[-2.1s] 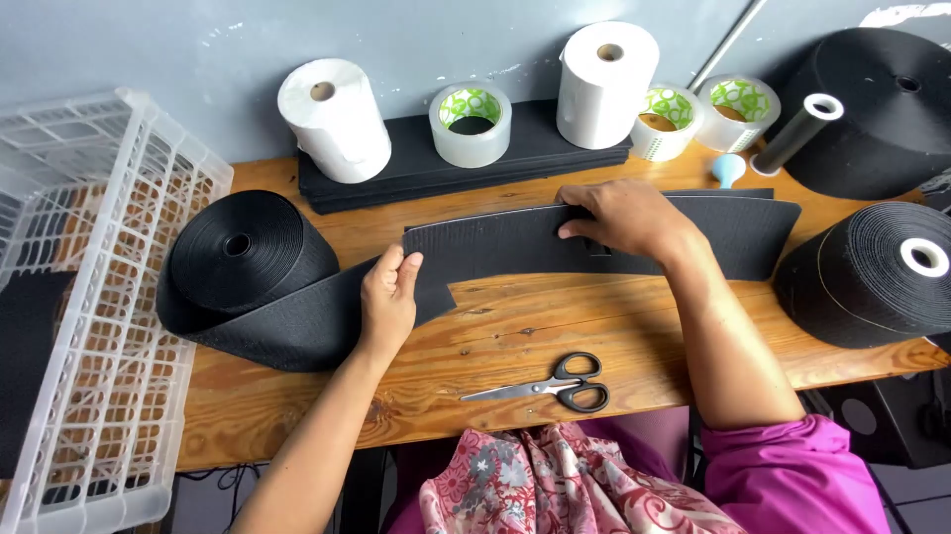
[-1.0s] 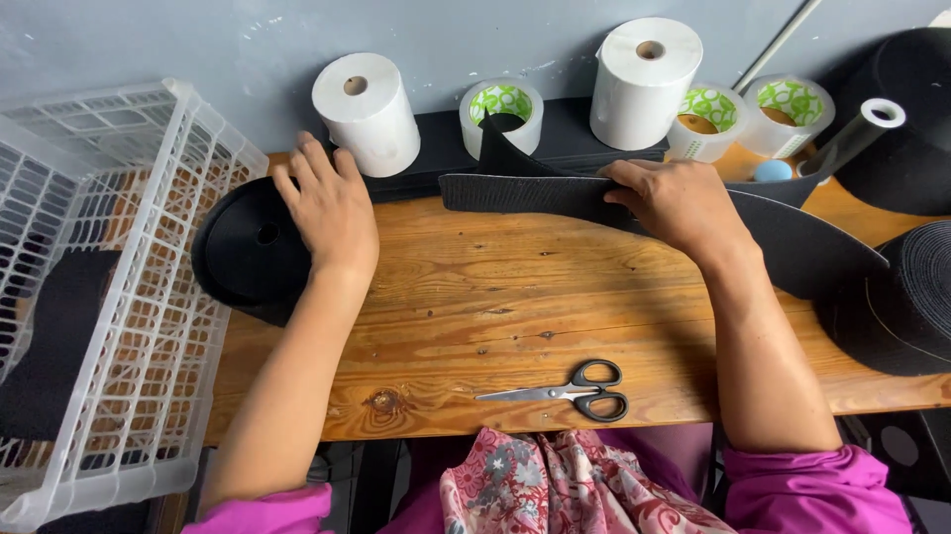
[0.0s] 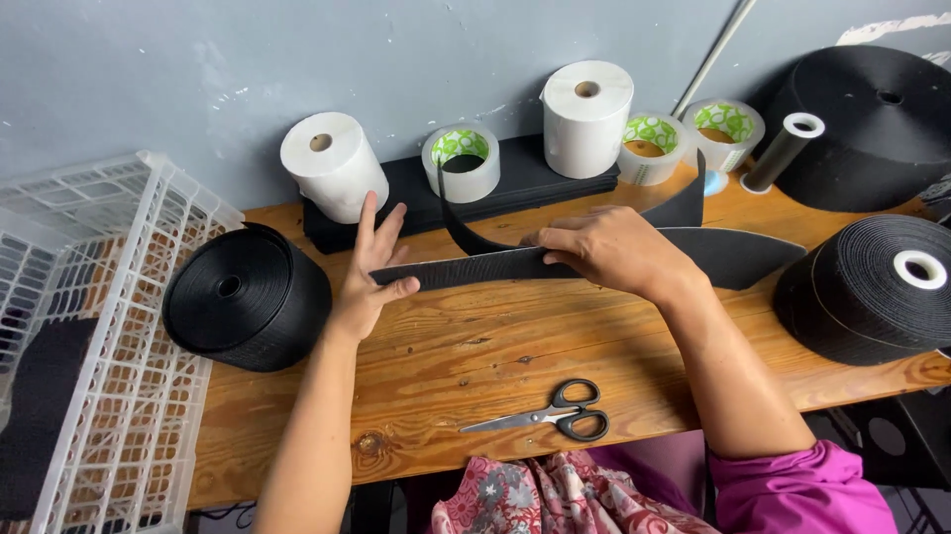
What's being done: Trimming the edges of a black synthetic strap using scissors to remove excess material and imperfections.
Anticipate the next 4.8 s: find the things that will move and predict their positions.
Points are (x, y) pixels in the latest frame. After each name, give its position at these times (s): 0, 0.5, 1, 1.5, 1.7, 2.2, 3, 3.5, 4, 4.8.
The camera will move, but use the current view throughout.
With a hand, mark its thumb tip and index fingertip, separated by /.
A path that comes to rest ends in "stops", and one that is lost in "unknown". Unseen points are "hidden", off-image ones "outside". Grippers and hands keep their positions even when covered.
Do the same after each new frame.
black layered strap: (587, 260) (575, 266) (540, 252) (538, 249) (537, 255) (541, 239) (551, 282) (592, 320) (586, 307) (584, 314)
left hand: (428, 281)/(370, 195) (415, 271)/(404, 255) (386, 253)/(376, 240) (384, 281)/(374, 267) (380, 288)/(375, 270) (372, 255)/(367, 231) (391, 253)/(388, 228) (440, 273)/(436, 254) (447, 266)/(442, 260) (452, 272)/(459, 262)
right hand: (540, 255)/(542, 252) (554, 267)/(551, 248) (628, 246)/(630, 223) (634, 235)/(629, 216) (637, 240)/(631, 223) (661, 239)/(657, 211) (591, 261)/(598, 252) (505, 272)/(513, 259) (509, 254)/(516, 253) (510, 246)/(514, 250)

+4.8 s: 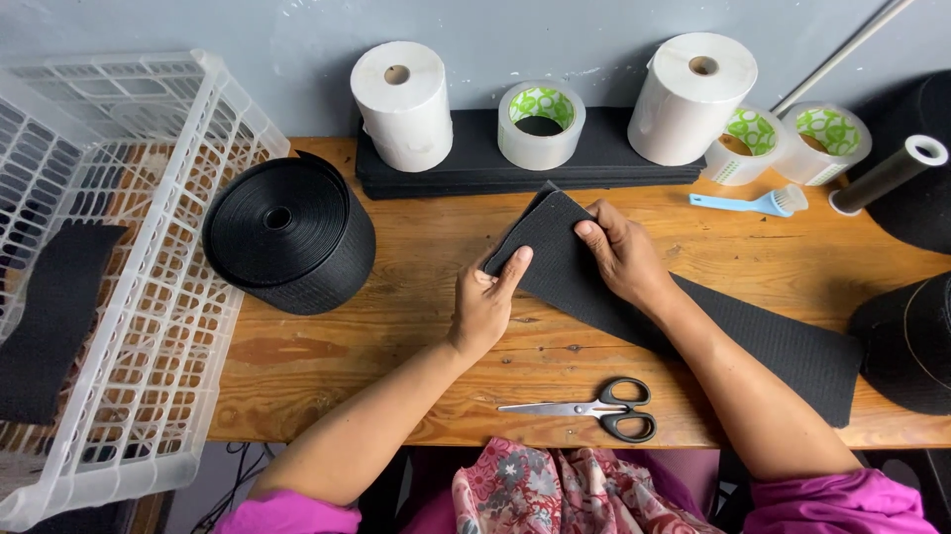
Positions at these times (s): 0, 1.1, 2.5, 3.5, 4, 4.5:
left hand: (532, 243)/(540, 233) (526, 242)/(530, 228) (525, 244)/(533, 227) (528, 240)/(535, 208) (525, 239)/(530, 203) (523, 242)/(527, 218)
right hand: (582, 224)/(583, 229) (573, 234)/(572, 236) (558, 202)/(554, 204) stops

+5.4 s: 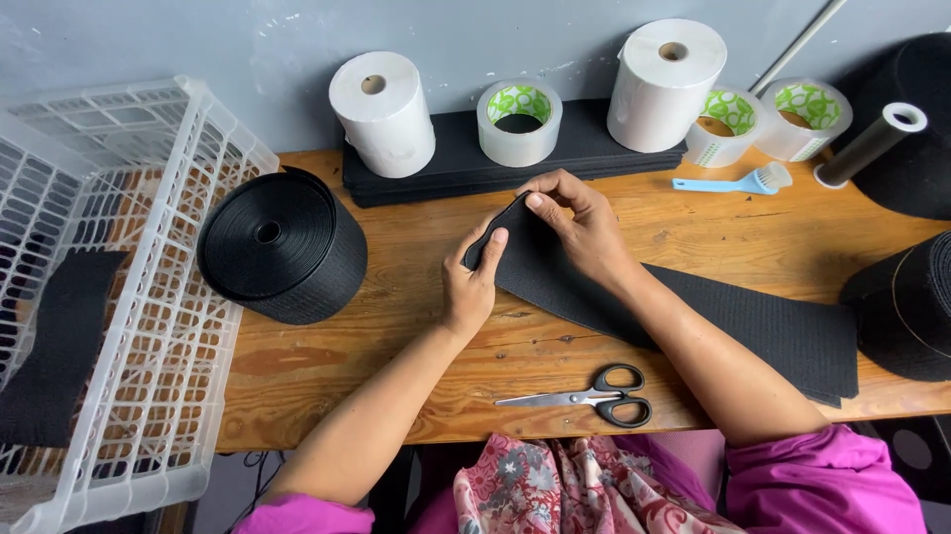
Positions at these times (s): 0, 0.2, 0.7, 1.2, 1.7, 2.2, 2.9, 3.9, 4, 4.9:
black layered strap: (657, 304) (661, 304) (662, 305) (659, 301) (648, 306) (643, 306) (575, 327) (602, 306) (602, 307) (609, 312)
black-handled scissors: (585, 398) (585, 398) (585, 398) (585, 398) (585, 398) (598, 377) (605, 316) (636, 68) (646, 72) (660, 82)
left hand: (500, 230)/(504, 210) (500, 229)/(501, 207) (504, 228)/(503, 208) (500, 226)/(500, 205) (488, 221)/(486, 203) (486, 225)/(490, 208) (498, 174)/(505, 156) (552, 132)/(559, 117) (556, 134)/(563, 118) (566, 142)/(574, 123)
right hand: (528, 192)/(522, 190) (528, 190)/(521, 187) (527, 189)/(519, 187) (527, 189)/(519, 184) (610, 394)/(602, 383) (632, 388)/(637, 360) (611, 352)/(602, 343) (585, 119)/(586, 110) (587, 120)/(586, 113) (594, 128)/(596, 131)

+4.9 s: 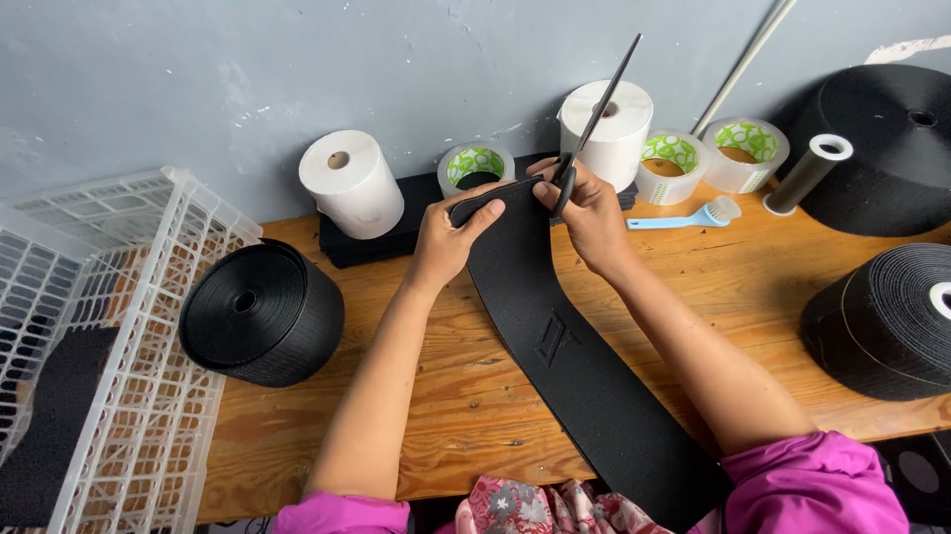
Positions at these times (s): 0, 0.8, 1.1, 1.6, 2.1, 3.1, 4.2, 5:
black-handled scissors: (584, 139) (584, 140) (582, 142) (583, 140) (582, 141) (596, 198) (588, 224) (581, 219)
right hand: (533, 183)/(536, 185) (533, 184)/(540, 186) (531, 184)/(539, 187) (530, 184)/(538, 187) (533, 187)/(540, 188) (585, 243)/(599, 241) (595, 283)/(602, 256) (582, 280)/(606, 245)

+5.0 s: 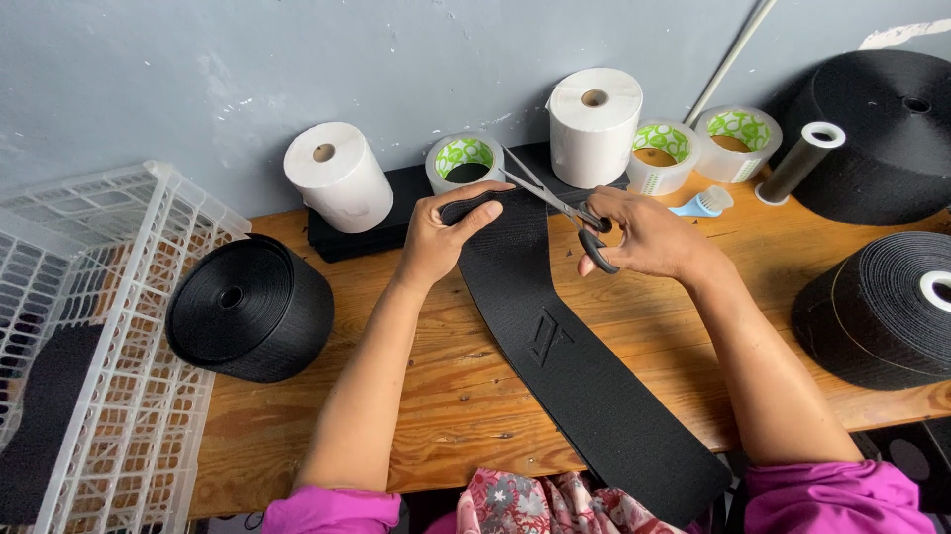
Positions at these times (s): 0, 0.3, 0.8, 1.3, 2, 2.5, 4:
black-handled scissors: (569, 211) (568, 208) (566, 208) (561, 209) (563, 209) (595, 190) (604, 167)
left hand: (504, 202)/(508, 180) (506, 203)/(509, 183) (506, 203)/(508, 182) (503, 202)/(507, 183) (501, 201)/(506, 183) (505, 207)/(511, 187) (533, 210)/(535, 191)
right hand: (571, 272)/(596, 236) (574, 270)/(599, 233) (570, 271)/(599, 235) (563, 273)/(592, 239) (568, 270)/(598, 240) (586, 256)/(614, 220) (541, 204)/(549, 200)

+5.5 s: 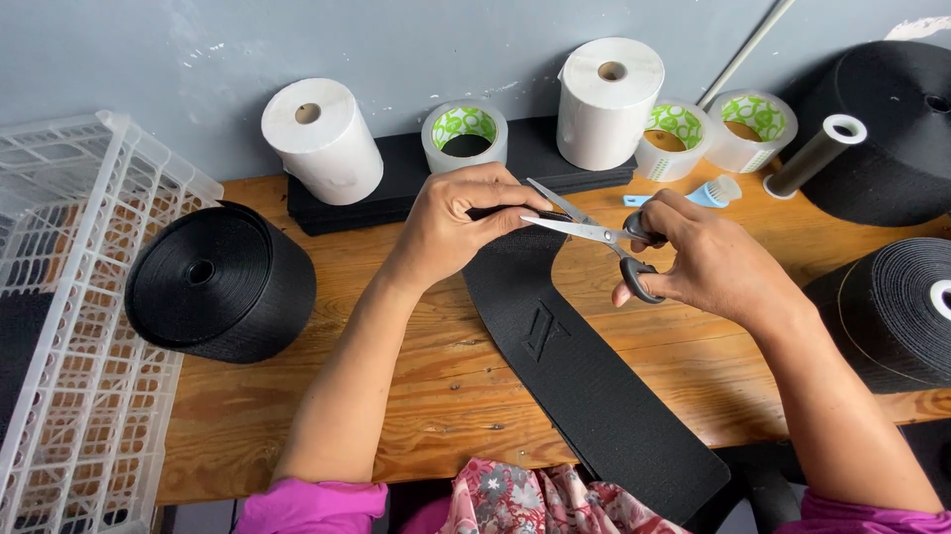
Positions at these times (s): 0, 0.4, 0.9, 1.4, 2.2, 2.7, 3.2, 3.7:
right hand: (616, 299)/(649, 248) (614, 302)/(647, 252) (610, 305)/(642, 254) (603, 299)/(631, 254) (606, 297)/(638, 251) (608, 302)/(639, 256) (600, 297)/(634, 260) (598, 293)/(627, 262)

